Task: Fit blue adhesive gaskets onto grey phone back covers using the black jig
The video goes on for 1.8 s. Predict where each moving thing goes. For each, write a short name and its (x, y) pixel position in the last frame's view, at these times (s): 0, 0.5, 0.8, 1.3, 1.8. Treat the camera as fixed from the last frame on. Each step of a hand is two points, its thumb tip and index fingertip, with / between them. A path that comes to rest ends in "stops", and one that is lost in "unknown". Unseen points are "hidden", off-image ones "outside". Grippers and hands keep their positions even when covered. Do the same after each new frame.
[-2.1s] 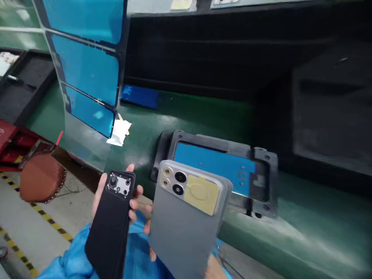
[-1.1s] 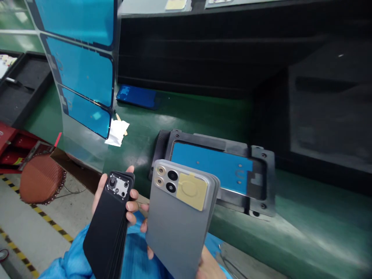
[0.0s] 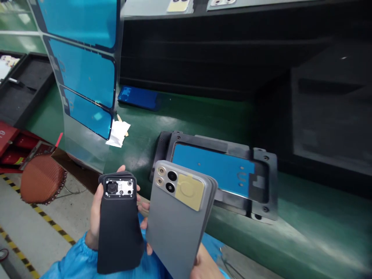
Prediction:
stack of phone back covers, black inner side: (120, 223) (123, 225) (124, 226) (123, 224) (126, 214)
stack of grey phone back covers: (178, 219) (174, 220) (169, 220) (166, 220) hidden
left hand: (105, 182)/(122, 167) (110, 186)/(115, 171) (112, 185)/(120, 171) (112, 182)/(122, 170) (114, 199)/(106, 170)
right hand: outside/(150, 219) outside/(145, 213) outside/(143, 221) outside/(146, 213) (128, 257)/(133, 201)

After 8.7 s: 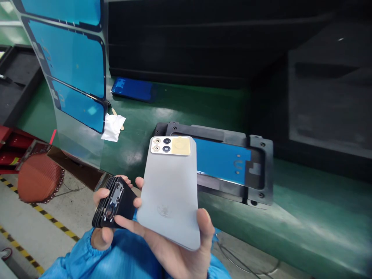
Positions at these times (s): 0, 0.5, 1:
right hand: (208, 211)/(157, 178) (208, 208)/(159, 175) (206, 220)/(160, 182)

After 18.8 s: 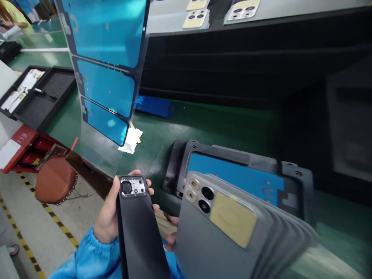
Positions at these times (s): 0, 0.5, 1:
stack of phone back covers, black inner side: (141, 229) (140, 226) (146, 220)
left hand: (119, 176)/(138, 174) (114, 183)/(139, 173) (135, 206)/(142, 176)

